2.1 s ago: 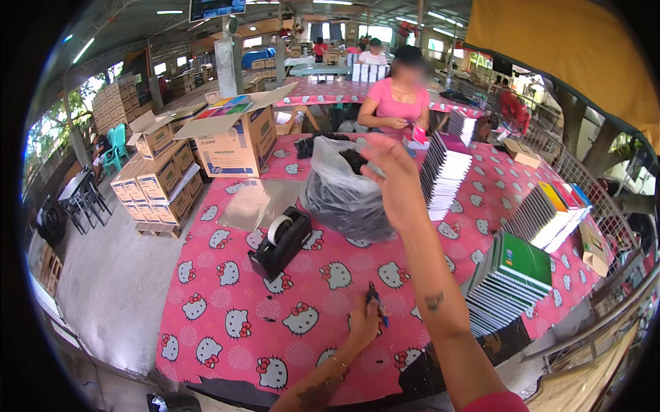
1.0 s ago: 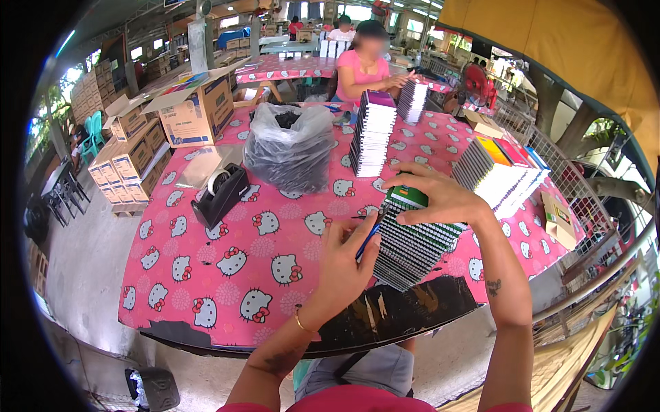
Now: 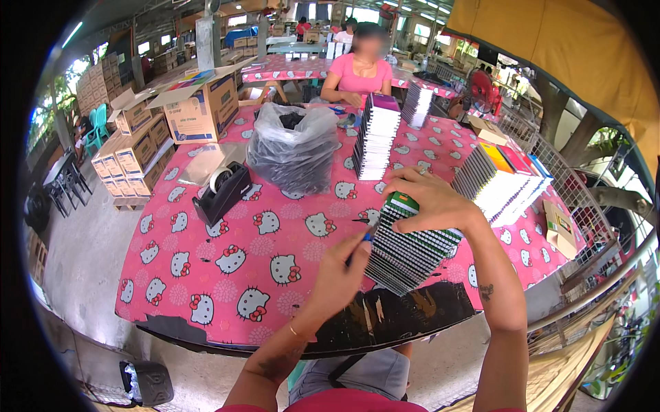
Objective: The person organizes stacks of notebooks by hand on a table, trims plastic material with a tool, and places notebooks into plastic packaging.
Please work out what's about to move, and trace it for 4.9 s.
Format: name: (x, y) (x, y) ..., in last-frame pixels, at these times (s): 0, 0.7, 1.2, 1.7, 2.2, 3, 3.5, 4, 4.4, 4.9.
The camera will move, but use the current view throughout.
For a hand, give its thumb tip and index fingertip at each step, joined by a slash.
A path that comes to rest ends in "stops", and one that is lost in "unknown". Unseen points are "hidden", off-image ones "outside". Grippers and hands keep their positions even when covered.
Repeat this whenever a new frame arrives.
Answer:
blue-handled cutting pliers: (367, 238) (373, 255) (371, 257) (371, 256) (369, 258) (369, 262) (368, 265) (365, 268) (367, 272) (363, 274)
left hand: (368, 247)/(365, 230) (361, 250)/(372, 249) (357, 250)/(370, 249) (361, 254)/(371, 249) (359, 256)/(368, 254) (359, 259)/(371, 260) (356, 261)/(368, 269) (357, 266)/(366, 268) (358, 268)/(368, 273) (356, 269)/(364, 274)

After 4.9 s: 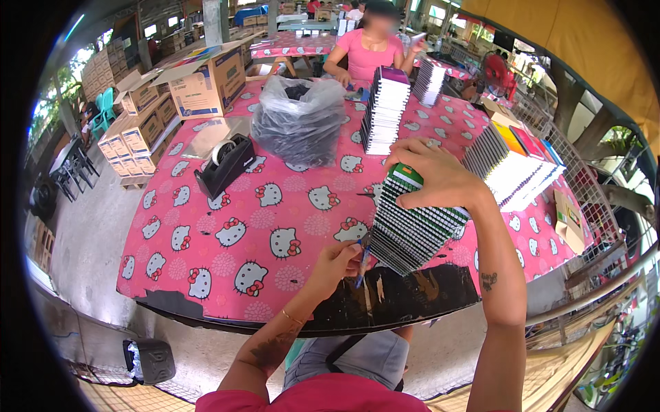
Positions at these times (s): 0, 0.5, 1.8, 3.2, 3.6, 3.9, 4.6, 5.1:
blue-handled cutting pliers: (364, 250) (366, 254) (362, 259) (357, 259) (354, 257) (358, 265) stops
left hand: (357, 245)/(365, 251) (358, 246)/(367, 247) (354, 250)/(364, 252) (354, 248)/(360, 253) (346, 253)/(354, 256) (349, 253)/(358, 260) stops

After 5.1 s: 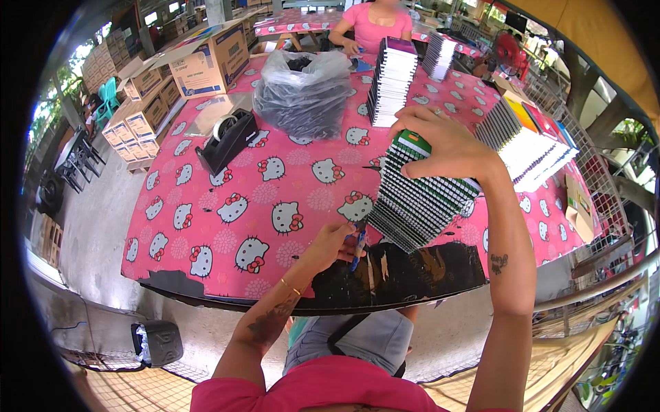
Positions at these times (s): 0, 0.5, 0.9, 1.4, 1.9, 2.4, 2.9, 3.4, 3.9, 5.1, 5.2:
blue-handled cutting pliers: (359, 239) (359, 240) (358, 229) (355, 242) (349, 240) (358, 245) (359, 232) (365, 225) (305, 207) (313, 207) (311, 204)
stack of green spiral notebooks: (422, 195) (422, 195) (422, 195) (422, 195) (422, 195) (422, 195) (422, 195) (434, 187) (430, 188) (417, 175) (416, 175)
left hand: (352, 227)/(359, 237) (353, 227)/(358, 236) (356, 231)/(351, 237) (351, 227)/(355, 236) (341, 230)/(351, 238) (349, 233)/(356, 241) (357, 240)/(353, 235) (362, 243)/(360, 228) (392, 250)/(384, 238) (309, 219)/(307, 199) (308, 215)/(306, 197)
right hand: (411, 174)/(398, 136) (411, 174)/(398, 136) (411, 173)/(397, 136) (409, 173)/(396, 133) (457, 254)/(520, 223) (399, 255)/(449, 235) (402, 256)/(446, 236) (463, 208)/(451, 202) (447, 213)/(437, 209) (440, 198)/(426, 189) (433, 201)/(418, 192)

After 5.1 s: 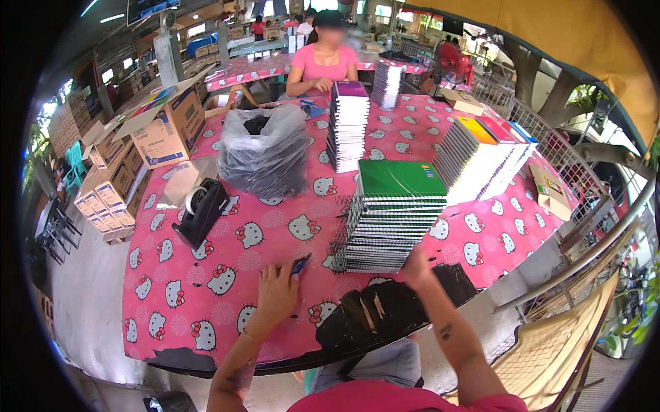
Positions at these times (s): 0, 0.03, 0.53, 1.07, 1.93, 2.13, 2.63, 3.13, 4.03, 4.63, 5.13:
blue-handled cutting pliers: (298, 266) (296, 264) (316, 238) (353, 226) (361, 245) (360, 240) (358, 241) (359, 243) (356, 250) stops
left hand: (298, 278)/(291, 259) (295, 276)/(290, 258) (309, 248)/(321, 232) (347, 221)/(361, 221) (358, 241)/(368, 245) (355, 236)/(366, 241) (355, 237)/(367, 240) (351, 237)/(364, 242) (351, 244)/(363, 250) (348, 246)/(357, 249) (346, 247)/(356, 249)
right hand: (415, 232)/(400, 225) (410, 235)/(394, 229) (467, 205)/(451, 191) (330, 193)/(329, 183) (318, 185)/(319, 178) (319, 193)/(325, 183) (336, 209)/(340, 189) (335, 210)/(340, 194) (330, 207)/(339, 196) (335, 206)/(336, 203) (332, 215)/(335, 208)

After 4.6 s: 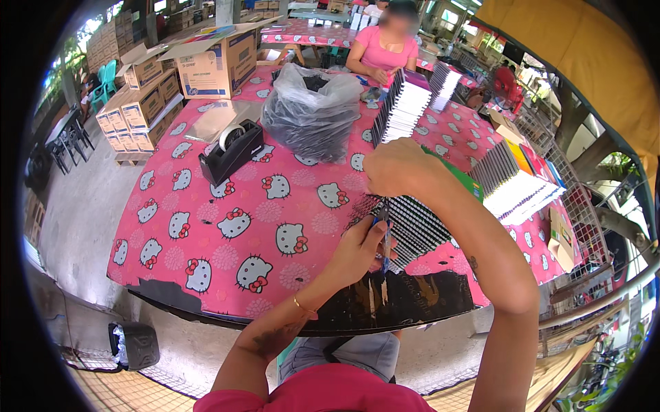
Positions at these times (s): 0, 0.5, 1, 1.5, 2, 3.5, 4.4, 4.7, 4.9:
blue-handled cutting pliers: (383, 227) (381, 230) (376, 231) (373, 232) (371, 233) (368, 240) (362, 244) stops
left hand: (382, 221)/(387, 229) (379, 223)/(384, 229) (376, 228)/(381, 234) (376, 224)/(381, 232) (374, 227)/(379, 234) (366, 230)/(371, 239) (362, 238)/(366, 242) stops
right hand: (381, 180)/(382, 178) (375, 188)/(379, 182) (370, 194)/(369, 189) (369, 196)/(368, 193) (367, 194)/(370, 193) (363, 202)/(363, 200) (356, 210)/(355, 207) stops

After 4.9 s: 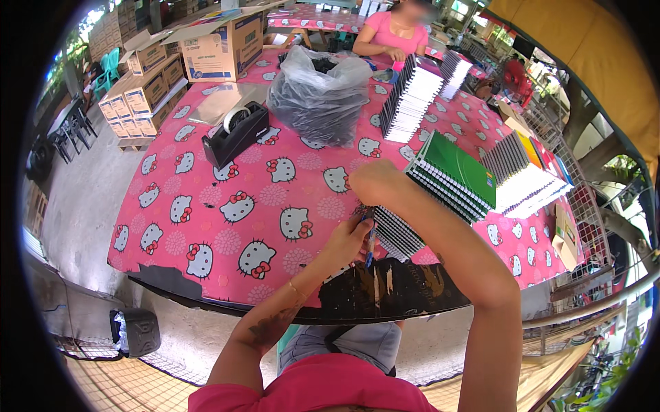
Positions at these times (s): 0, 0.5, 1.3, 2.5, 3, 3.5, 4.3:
blue-handled cutting pliers: (369, 230) (367, 231) (363, 232) (363, 237) (362, 238) (362, 240) (362, 244)
left hand: (368, 220)/(373, 227) (368, 224)/(372, 230) (369, 227)/(371, 232) (365, 231)/(368, 237) (367, 231)/(369, 239) stops
right hand: (365, 193)/(365, 191) (360, 194)/(360, 191) (362, 199)/(361, 195) (359, 205)/(357, 201) (358, 204)/(358, 201) (358, 206)/(357, 202) (354, 210)/(353, 207)

